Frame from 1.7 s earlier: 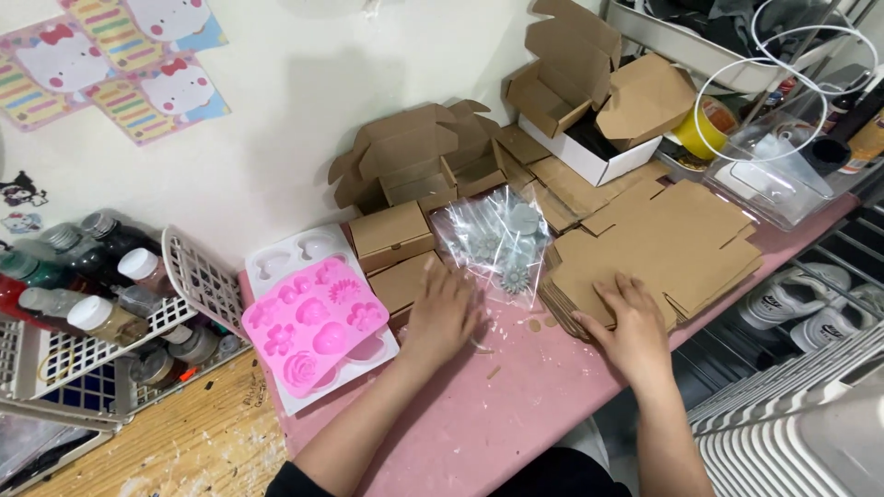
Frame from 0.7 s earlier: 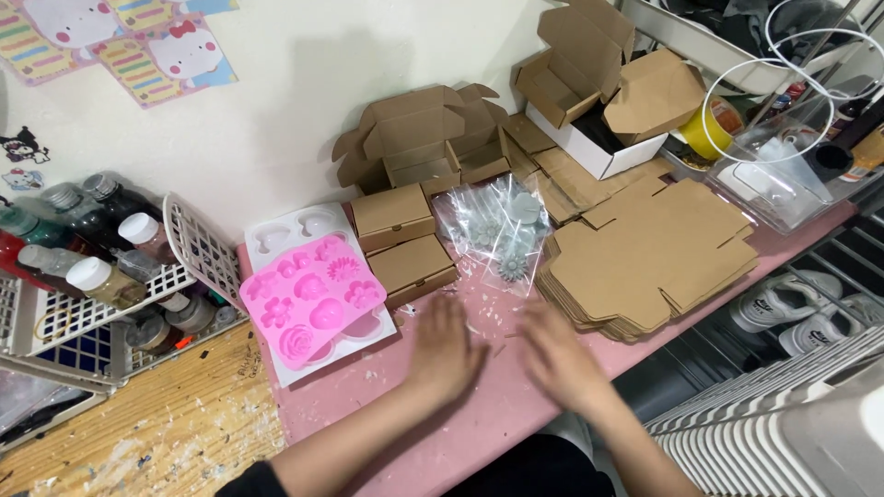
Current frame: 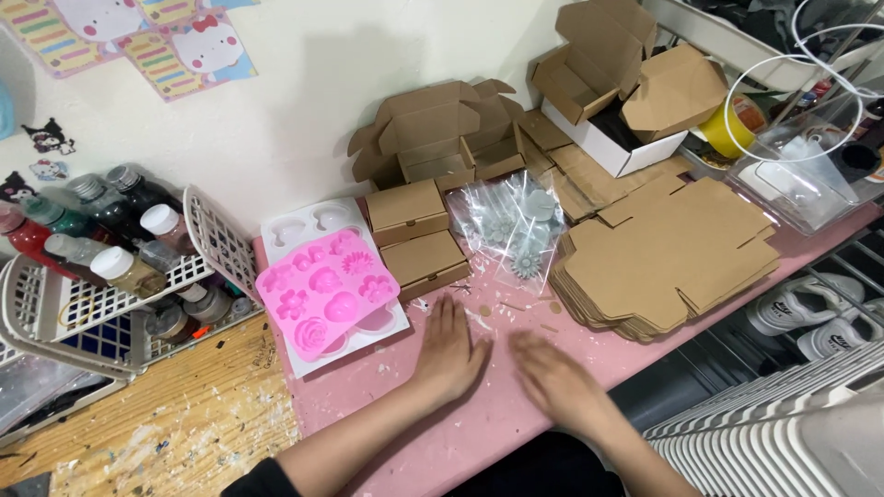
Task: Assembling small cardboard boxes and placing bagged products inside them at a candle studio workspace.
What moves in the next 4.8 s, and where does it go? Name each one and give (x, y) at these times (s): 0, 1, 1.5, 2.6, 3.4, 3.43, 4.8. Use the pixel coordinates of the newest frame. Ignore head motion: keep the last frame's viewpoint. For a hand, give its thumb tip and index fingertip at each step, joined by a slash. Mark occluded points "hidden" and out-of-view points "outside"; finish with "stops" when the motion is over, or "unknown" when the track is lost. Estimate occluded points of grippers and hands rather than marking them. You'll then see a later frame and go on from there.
brown cardboard mailer box blank: (671, 251) (671, 251) (674, 256) (555, 274) (560, 274) (559, 274) (524, 302)
left hand: (484, 339)/(453, 301) (577, 316)/(577, 311) (571, 295)/(581, 298) (450, 247)/(444, 233) (469, 299)/(456, 280) (469, 300)/(456, 279) (396, 255)/(387, 231)
right hand: (519, 376)/(511, 345) (589, 312)/(600, 287) (602, 312)/(609, 287) (641, 311)/(641, 298) (637, 310)/(640, 304) (636, 312)/(641, 305) (642, 366)/(642, 346)

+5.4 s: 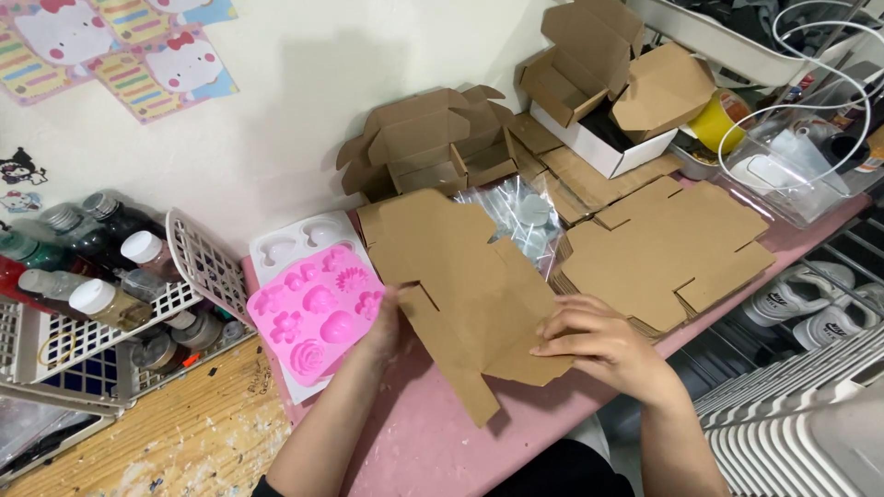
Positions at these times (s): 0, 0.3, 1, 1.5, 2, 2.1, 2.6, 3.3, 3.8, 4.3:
brown cardboard mailer box blank: (467, 293) (484, 275) (466, 257) (480, 278) (476, 275) (481, 274) (471, 261) (481, 274) (495, 282) (496, 286)
left hand: (387, 294)/(437, 281) (431, 282)/(431, 268) (420, 282)/(414, 274) (412, 275)/(412, 265) (408, 276)/(410, 266) (411, 275)/(410, 264) (418, 279)/(412, 265) (410, 276)/(415, 266) (428, 283)/(423, 275) (429, 282)/(425, 274)
right hand: (560, 371)/(542, 354) (546, 375)/(530, 355) (544, 324)/(532, 296) (551, 341)/(568, 293) (578, 339)/(577, 320) (568, 341)/(570, 311) (523, 352)/(513, 330) (608, 319)/(622, 297) (561, 350)/(552, 334) (593, 339)/(587, 312)

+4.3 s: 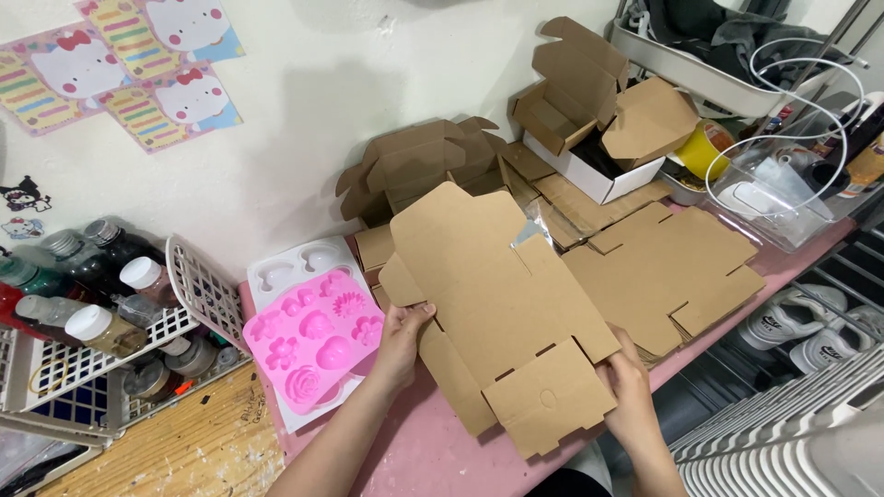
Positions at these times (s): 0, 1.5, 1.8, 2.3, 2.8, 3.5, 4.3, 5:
brown cardboard mailer box blank: (495, 311) (479, 288) (490, 302) (516, 333) (501, 327) (537, 351) (524, 332) (528, 332)
left hand: (428, 308)/(424, 299) (416, 297)/(410, 294) (455, 325)/(448, 318) (462, 332)/(463, 319) (457, 329)/(453, 323) (473, 347)/(484, 310) (469, 348)/(473, 315) (456, 330)/(462, 301)
right hand: (591, 363)/(584, 336) (562, 378)/(562, 351) (562, 379)/(562, 353) (569, 388)/(557, 361) (565, 392)/(560, 367) (637, 376)/(574, 343) (564, 361)/(556, 341) (618, 361)/(565, 340)

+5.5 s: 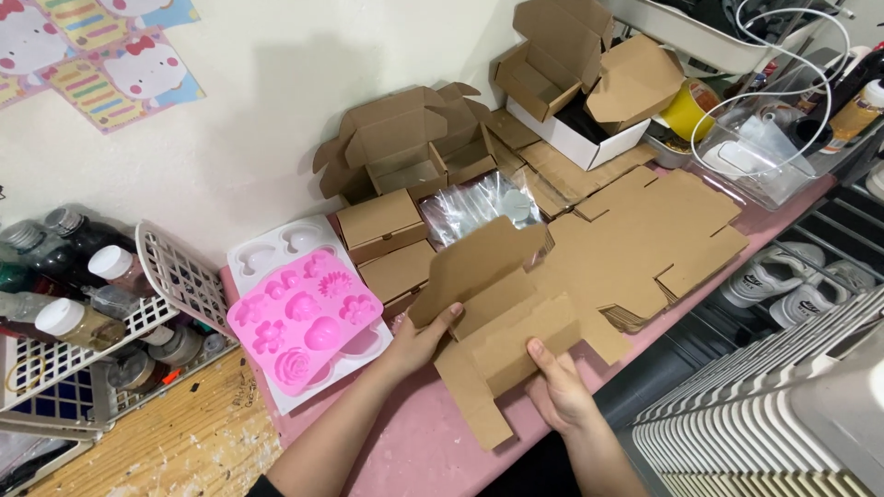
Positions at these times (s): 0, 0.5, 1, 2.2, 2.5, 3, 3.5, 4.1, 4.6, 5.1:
brown cardboard mailer box blank: (504, 320) (506, 317) (493, 304) (491, 326) (494, 325) (486, 302) (486, 292) (485, 289) (487, 306) (491, 308)
left hand: (456, 308)/(459, 303) (458, 315)/(458, 285) (447, 305)/(447, 298) (438, 297)/(439, 290) (442, 297)/(450, 292) (399, 265)/(404, 254) (473, 342)/(446, 311) (450, 337)/(423, 316) (480, 370)/(474, 298) (480, 368)/(469, 303)
right hand: (537, 343)/(522, 323) (526, 326)/(520, 309) (524, 330)/(532, 304) (644, 417)/(567, 303) (616, 420)/(564, 337) (572, 326)/(563, 312) (581, 303)/(557, 310) (554, 320)/(550, 319) (507, 362)/(505, 320) (507, 367)/(505, 303)

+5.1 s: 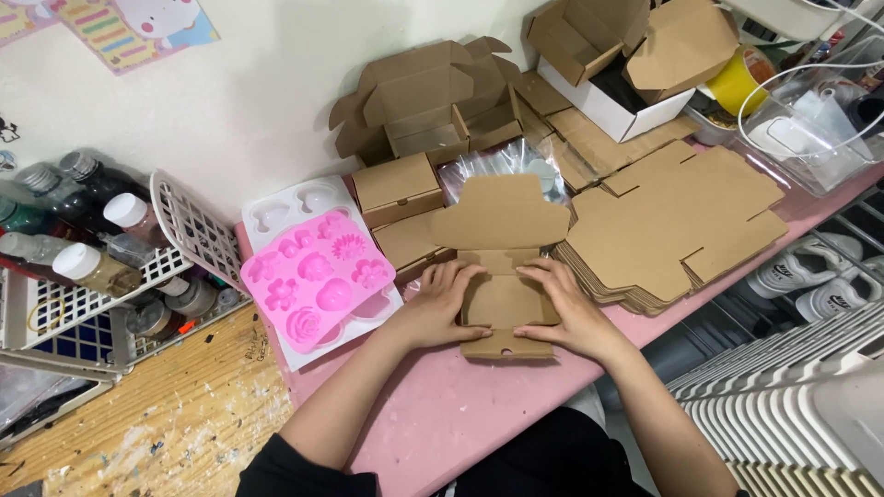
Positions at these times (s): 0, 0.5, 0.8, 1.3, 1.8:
left hand: (488, 336)/(482, 270) (502, 343)/(493, 274) (499, 345)/(498, 282) (498, 345)/(492, 276) (499, 335)/(489, 300)
right hand: (516, 337)/(519, 272) (522, 305)/(513, 274) (539, 300)/(523, 271) (575, 343)/(573, 276) (539, 337)/(536, 292)

